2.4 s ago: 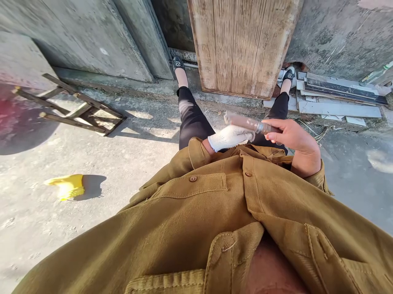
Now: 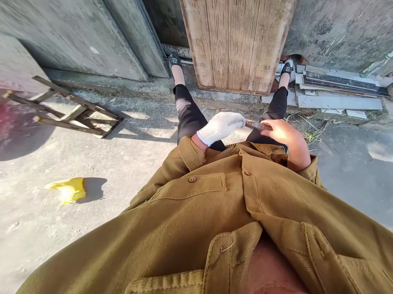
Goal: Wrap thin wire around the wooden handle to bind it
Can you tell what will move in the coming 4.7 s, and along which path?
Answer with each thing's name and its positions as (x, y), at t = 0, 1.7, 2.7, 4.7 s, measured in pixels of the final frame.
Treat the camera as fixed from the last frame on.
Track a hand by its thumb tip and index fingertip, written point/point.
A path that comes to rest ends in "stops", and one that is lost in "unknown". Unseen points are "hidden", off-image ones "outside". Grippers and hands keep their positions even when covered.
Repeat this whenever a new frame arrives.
wooden handle: (255, 124) (252, 115) (249, 131) (256, 137)
right hand: (261, 133)/(258, 130) (257, 129)/(254, 126) (255, 138)/(249, 132) (260, 142)/(255, 140)

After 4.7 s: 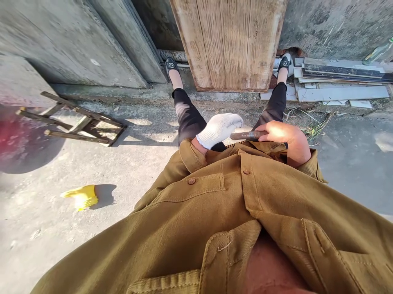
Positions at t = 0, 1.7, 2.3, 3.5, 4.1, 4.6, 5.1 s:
wooden handle: (255, 135) (263, 97) (250, 139) (253, 127) (251, 137) (246, 100) (241, 123)
thin metal wire: hidden (251, 126) (240, 126) hidden (238, 129) (239, 123) (236, 113)
left hand: (237, 123)/(240, 126) (246, 132)/(247, 137) (238, 124)/(240, 129) unknown
right hand: (260, 140)/(255, 138) (264, 109)/(263, 109) (261, 143)/(249, 139) (258, 134)/(252, 129) (257, 141)/(251, 138) (249, 110)/(251, 111) (252, 128)/(246, 124)

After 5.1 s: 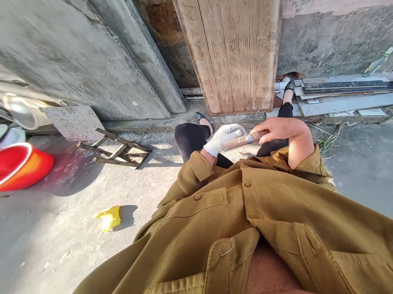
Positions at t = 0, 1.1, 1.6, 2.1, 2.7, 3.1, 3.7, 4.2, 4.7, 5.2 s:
wooden handle: (248, 139) (236, 135) (234, 131) (232, 125) (245, 140) (240, 116) (240, 101) (239, 86) (238, 113) (235, 88)
thin metal wire: (244, 131) (230, 132) (229, 133) (232, 135) (234, 134) (236, 133) (233, 136) (234, 118) (225, 103) (232, 105)
left hand: (243, 132)/(244, 137) (231, 127)/(230, 132) (231, 127)/(228, 134) (239, 127)/(237, 135) (236, 133)/(237, 136) (237, 133)/(240, 137) (232, 134)/(232, 137) (233, 120)/(234, 125) (225, 103)/(227, 107) (232, 106)/(232, 112)
right hand: (258, 142)/(253, 139) (244, 139)/(234, 133) unknown

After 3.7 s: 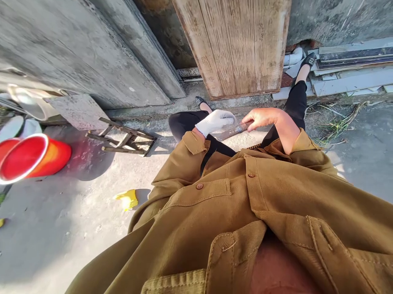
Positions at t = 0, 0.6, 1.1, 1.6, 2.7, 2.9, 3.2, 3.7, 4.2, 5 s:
wooden handle: (242, 81) (240, 60) (239, 95) (236, 63) hidden hidden (250, 59) (243, 95) (254, 58) (248, 56)
thin metal wire: (235, 122) (235, 102) (224, 83) (234, 86) (231, 84) (234, 83) (239, 83) (238, 83) (242, 83) (242, 84)
left hand: (233, 120)/(233, 123) (233, 104)/(235, 109) (225, 82)/(226, 88) (233, 87)/(234, 94) (230, 83)/(231, 88) (230, 77)/(232, 82) (238, 84)/(239, 89) (237, 81)/(239, 86) (242, 83)/(243, 89) (241, 83)/(242, 90)

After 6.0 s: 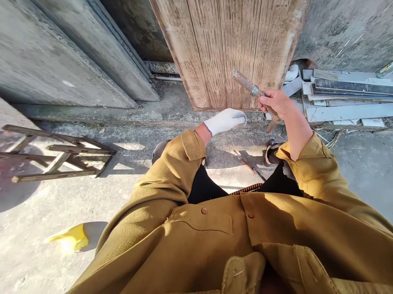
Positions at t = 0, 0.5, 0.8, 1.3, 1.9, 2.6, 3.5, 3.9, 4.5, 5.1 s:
wooden handle: (256, 91) (253, 114) (253, 107) (253, 134) (256, 97) (256, 104) (253, 120) (251, 98) (254, 112) (257, 121)
right hand: (252, 99)/(259, 101) (257, 122)/(259, 123) (255, 117)/(260, 119) (260, 134)/(259, 134) (252, 104)/(259, 107) (258, 113)/(258, 113) (260, 127)/(256, 126) (250, 106)/(255, 108) (258, 120)/(256, 119) (264, 130)/(256, 124)

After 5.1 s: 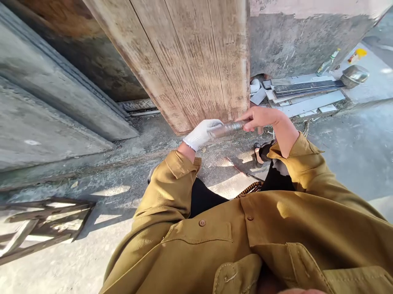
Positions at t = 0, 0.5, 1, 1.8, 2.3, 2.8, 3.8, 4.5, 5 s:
wooden handle: (235, 127) (235, 114) (235, 133) (232, 106) (233, 117) (241, 147) (236, 128) (238, 138) (237, 101)
thin metal wire: (222, 126) (226, 139) (226, 138) (230, 133) (223, 134) (225, 144) (227, 135) (221, 135) (228, 140)
left hand: (226, 129)/(224, 132) (228, 139)/(225, 144) (231, 138)/(228, 141) (233, 133)/(232, 137) (225, 134)/(225, 137) (231, 148)/(227, 150) (226, 137)/(227, 140) (221, 138)/(222, 141) (228, 142)/(229, 146)
right hand: (242, 132)/(234, 130) (238, 120)/(236, 121) (244, 139)/(237, 138) (232, 112)/(232, 115) (236, 125)/(236, 128) (245, 146)/(244, 144) (240, 131)/(240, 131) (243, 140)/(243, 140) (234, 104)/(237, 110)

